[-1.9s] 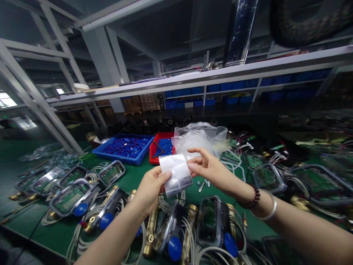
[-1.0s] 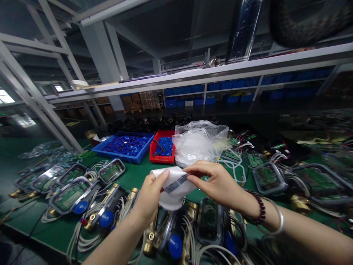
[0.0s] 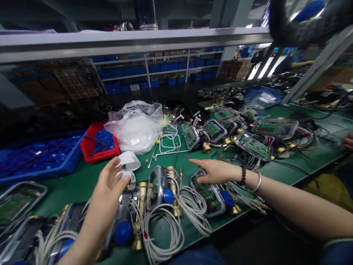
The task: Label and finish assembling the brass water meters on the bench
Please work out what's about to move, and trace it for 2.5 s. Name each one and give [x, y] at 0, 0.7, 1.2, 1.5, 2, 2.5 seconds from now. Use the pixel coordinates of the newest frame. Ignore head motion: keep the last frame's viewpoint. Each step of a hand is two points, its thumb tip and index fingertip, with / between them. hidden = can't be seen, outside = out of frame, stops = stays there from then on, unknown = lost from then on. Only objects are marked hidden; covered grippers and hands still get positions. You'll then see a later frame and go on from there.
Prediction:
white label backing strip: [129, 160] [146, 169] stops
small grey label sticker: [146, 181] [197, 185] [230, 146] [229, 170] [214, 199] [214, 196]
brass water meter with blue cap and cable: [210, 194] [206, 179] [204, 188] [209, 197] stops
left hand: [128, 172]/[117, 158] [208, 209]/[198, 179] [208, 207]/[189, 176] [216, 209]/[199, 181] [216, 208]/[200, 182] [214, 207]/[199, 182]
right hand: [199, 179]/[188, 158] [207, 220]/[199, 191] [231, 165]/[228, 148] [240, 176]/[234, 175] [214, 190]/[197, 172] [214, 187]/[198, 169]

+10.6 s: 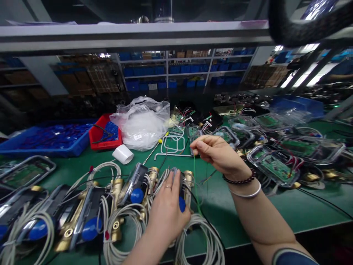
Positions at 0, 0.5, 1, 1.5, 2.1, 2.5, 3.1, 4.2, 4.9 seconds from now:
brass water meter with blue cap and cable: [179, 191] [180, 202] [181, 201] [182, 202] [182, 202] [181, 199] [181, 199] [182, 199] [184, 199]
small blue seal with wire: [177, 152] [183, 165] [186, 164] [191, 174] [174, 181] [170, 174] [165, 165] [162, 170] [164, 168]
left hand: [180, 204]/[177, 171] [171, 219]/[171, 184] [171, 218]/[171, 186] [187, 183]/[186, 189] [176, 170]/[174, 175] [174, 194]/[173, 187] [174, 199]/[173, 190] [175, 198]/[175, 191] [176, 199]/[178, 196]
right hand: [195, 143]/[190, 148] [186, 144]/[184, 149] [191, 140]/[189, 145] [190, 138]/[186, 145] [166, 170]/[165, 170] [174, 164]/[177, 164] [171, 173]/[174, 172] [173, 178]/[175, 178] [171, 171]/[174, 172]

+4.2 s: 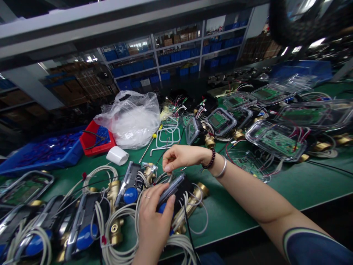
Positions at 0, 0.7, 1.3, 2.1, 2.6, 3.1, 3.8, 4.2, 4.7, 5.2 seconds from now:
small blue seal with wire: [151, 167] [153, 165] [156, 164] [155, 164] hidden hidden hidden [192, 153] [177, 177] [176, 179]
left hand: [169, 194]/[168, 187] [170, 195]/[171, 191] [170, 195]/[171, 191] [169, 196]/[171, 191] [174, 192]/[182, 187] [176, 195]/[185, 197] [176, 209]/[182, 214] [171, 186]/[171, 194] [173, 182]/[172, 190] [172, 182]/[171, 191]
right hand: [164, 173]/[167, 173] [161, 166]/[164, 167] [160, 170]/[164, 168] [160, 169]/[163, 169] [167, 180]/[169, 179] [164, 143]/[167, 147] [161, 159]/[157, 139] [188, 157]/[183, 150] [178, 187]/[173, 172] [177, 186]/[172, 174]

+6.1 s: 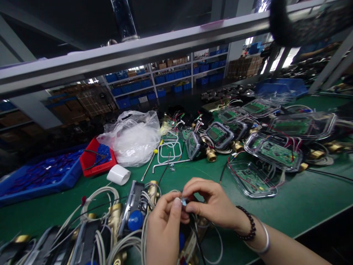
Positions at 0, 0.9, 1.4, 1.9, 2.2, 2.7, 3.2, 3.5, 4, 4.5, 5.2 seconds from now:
small blue seal with wire: [184, 202] [186, 196] [187, 195] [187, 194] [187, 193] [188, 194] [187, 193] [185, 194] [186, 200] [185, 200] [189, 191]
left hand: [179, 196]/[180, 197] [177, 204]/[185, 192] [181, 197]/[189, 201] [179, 195]/[188, 197] [180, 194]/[188, 197] [182, 195]/[189, 195] [181, 195]/[188, 191] [178, 195]/[186, 195] [181, 201]/[190, 203] [179, 201]/[189, 203] [173, 231]/[167, 211]
right hand: [184, 209]/[183, 202] [190, 192]/[190, 201] [189, 192]/[188, 195] [189, 191]/[188, 197] [188, 191]/[187, 195] [187, 191]/[186, 199] [189, 187]/[190, 201] [187, 193]/[186, 200] [187, 199]/[184, 205] [187, 199]/[186, 203] [200, 174]/[203, 175]

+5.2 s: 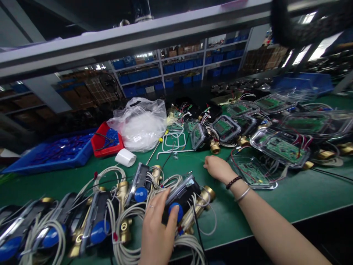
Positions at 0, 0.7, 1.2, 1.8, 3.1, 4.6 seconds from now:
brass water meter with blue cap and cable: [183, 197] [180, 202] [180, 201] [180, 200] [181, 198] [175, 203]
small blue seal with wire: [176, 156] hidden hidden hidden hidden [175, 190]
left hand: [173, 205]/[169, 189] [176, 218]/[168, 196] [178, 218]/[168, 197] [177, 217]/[168, 195] [176, 204]/[177, 205] [165, 199]/[165, 214]
right hand: [202, 163]/[204, 165] [161, 178]/[164, 178] [164, 171]/[162, 173] [164, 175]/[163, 177] [170, 193]/[168, 194] [173, 203]/[166, 192]

